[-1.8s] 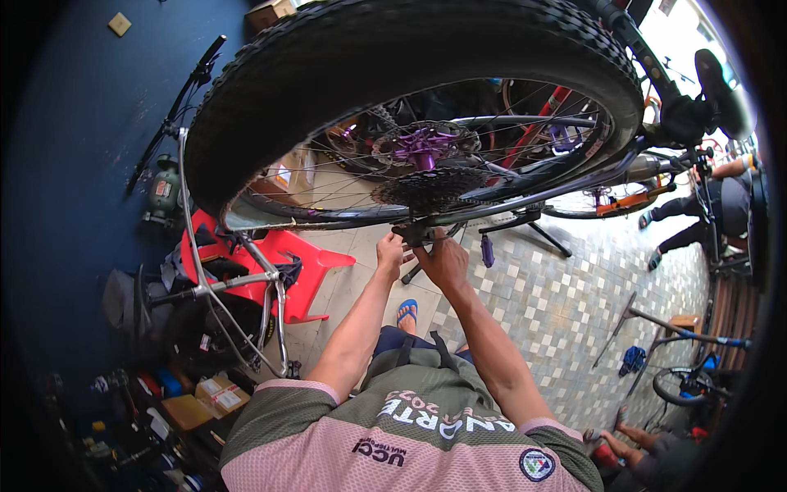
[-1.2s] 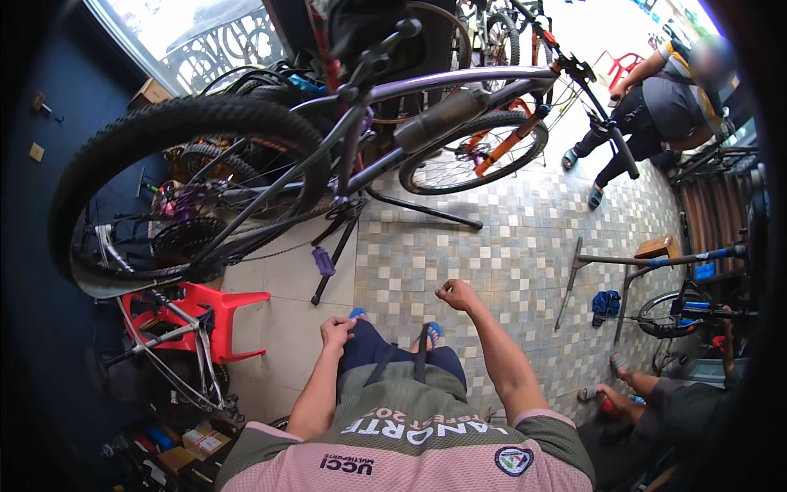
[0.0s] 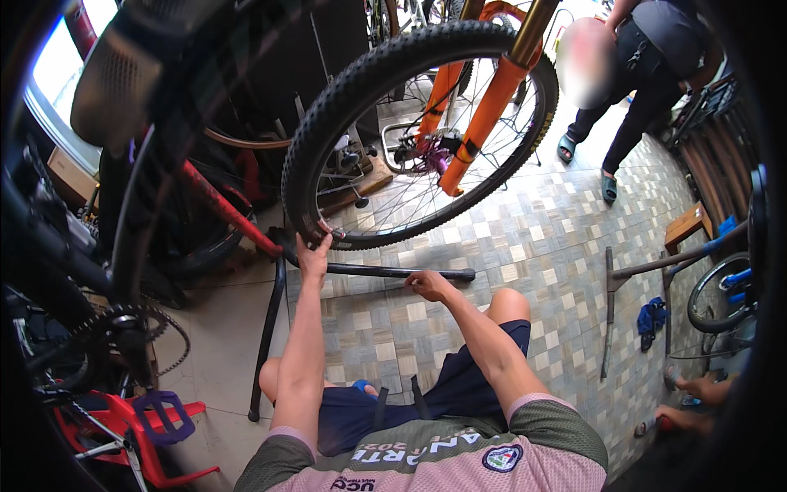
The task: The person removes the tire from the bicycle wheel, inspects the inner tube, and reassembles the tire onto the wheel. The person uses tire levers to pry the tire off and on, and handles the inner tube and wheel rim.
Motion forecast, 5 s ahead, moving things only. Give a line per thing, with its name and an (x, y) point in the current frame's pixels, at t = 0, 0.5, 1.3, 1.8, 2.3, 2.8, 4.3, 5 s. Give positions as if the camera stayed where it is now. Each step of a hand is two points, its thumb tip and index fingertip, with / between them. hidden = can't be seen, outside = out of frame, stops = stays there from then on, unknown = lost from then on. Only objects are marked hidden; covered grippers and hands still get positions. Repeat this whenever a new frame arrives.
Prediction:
front bicycle wheel with knobby black tire: (421, 135) (414, 146) stops
small metal valve tool: (408, 284) (404, 268) (386, 242) (368, 244) (363, 250) (363, 249) (366, 242) (364, 248)
left hand: (331, 236)/(312, 225) (289, 228)/(267, 179) (348, 256)/(321, 237) (352, 246)/(327, 232) (351, 248)/(326, 234) (349, 242)/(327, 228) (344, 243)/(323, 232) (342, 243)/(322, 232)
right hand: (411, 287)/(407, 285) (407, 276)/(403, 273) (386, 246)/(383, 241) (373, 246)/(369, 241) (365, 249)/(363, 244) (368, 253)/(361, 244) (369, 248)/(371, 243) (368, 247)/(370, 244)

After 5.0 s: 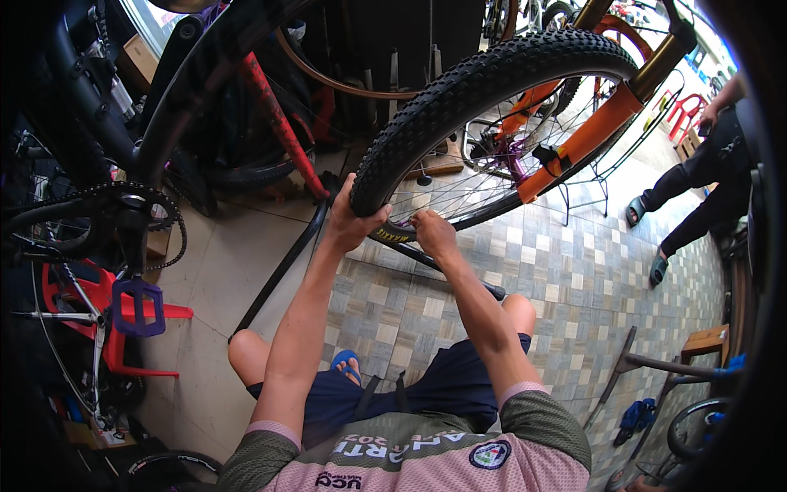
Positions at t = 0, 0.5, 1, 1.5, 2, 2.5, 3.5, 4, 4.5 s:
small metal valve tool: (409, 223) (399, 218) (392, 198) stops
left hand: (390, 207)/(374, 187) (394, 239)/(358, 219) (387, 202)/(361, 196) (389, 204)/(362, 194) (398, 204)/(373, 197) (390, 203)/(363, 198) stops
right hand: (414, 223)/(417, 221) (399, 211)/(403, 220) (392, 191)/(391, 202) (393, 198)/(392, 193) (400, 203)/(397, 198) (397, 195)/(394, 198) (399, 203)/(396, 195) (397, 199)/(395, 210) (394, 204)/(394, 195)

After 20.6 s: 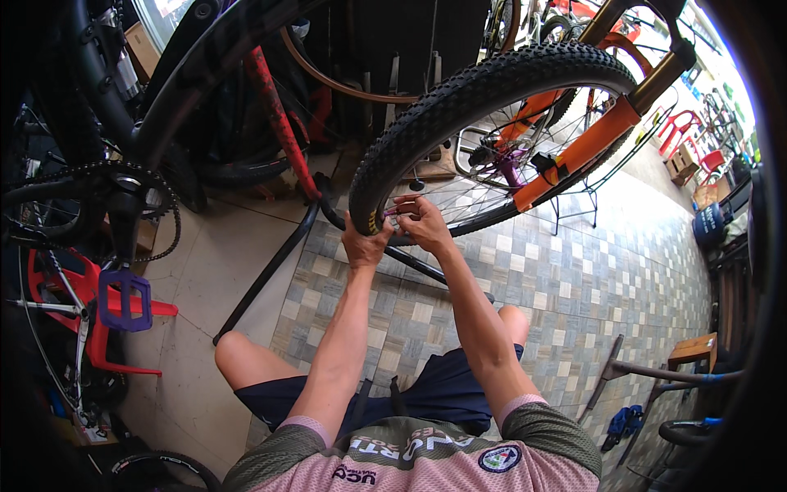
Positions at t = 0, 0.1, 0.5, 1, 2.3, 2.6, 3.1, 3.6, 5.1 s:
right hand: (397, 215)/(391, 204) (396, 215)/(391, 204) (394, 212)/(389, 209) (394, 215)/(394, 203) (396, 215)/(394, 207) (400, 215)/(397, 207) (408, 208)/(407, 205) (394, 205)/(400, 217) (404, 216)/(401, 204)

